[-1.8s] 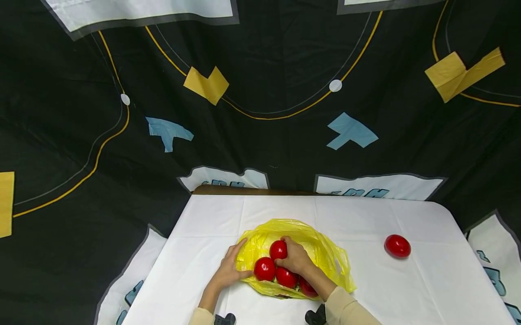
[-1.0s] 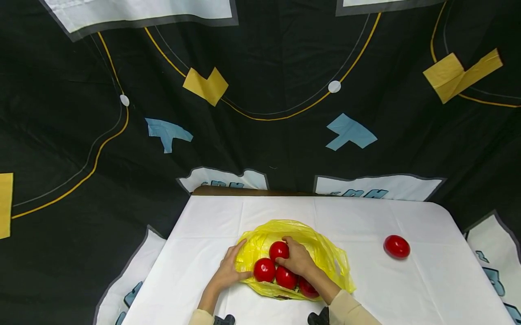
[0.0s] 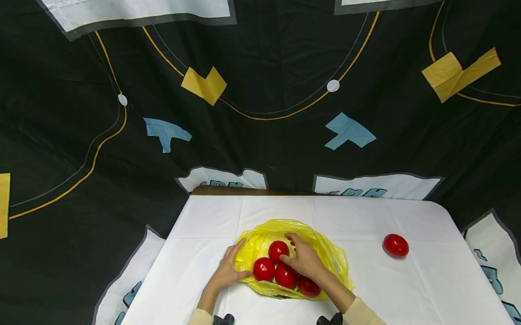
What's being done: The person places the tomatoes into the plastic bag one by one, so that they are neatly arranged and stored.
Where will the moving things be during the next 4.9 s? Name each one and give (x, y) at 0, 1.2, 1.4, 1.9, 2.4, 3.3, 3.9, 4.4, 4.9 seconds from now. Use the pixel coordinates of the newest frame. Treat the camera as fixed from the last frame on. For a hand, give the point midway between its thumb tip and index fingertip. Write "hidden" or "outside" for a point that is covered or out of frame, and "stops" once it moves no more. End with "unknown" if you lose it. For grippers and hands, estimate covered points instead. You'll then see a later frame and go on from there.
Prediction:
right hand: (276, 245) (325, 237) (349, 238) (383, 241) (389, 245) stops

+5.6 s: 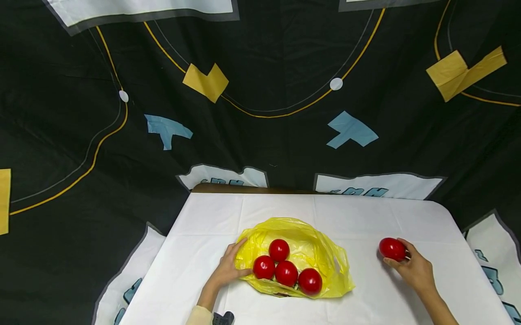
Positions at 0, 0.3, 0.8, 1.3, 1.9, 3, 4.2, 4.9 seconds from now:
red tomato: (393, 250) (391, 249) (384, 246) (377, 243) (368, 241) (334, 244) (320, 250) (317, 251)
right hand: (385, 249) (382, 248) (375, 244) (368, 240) (358, 238) (326, 243) (310, 248) (307, 249)

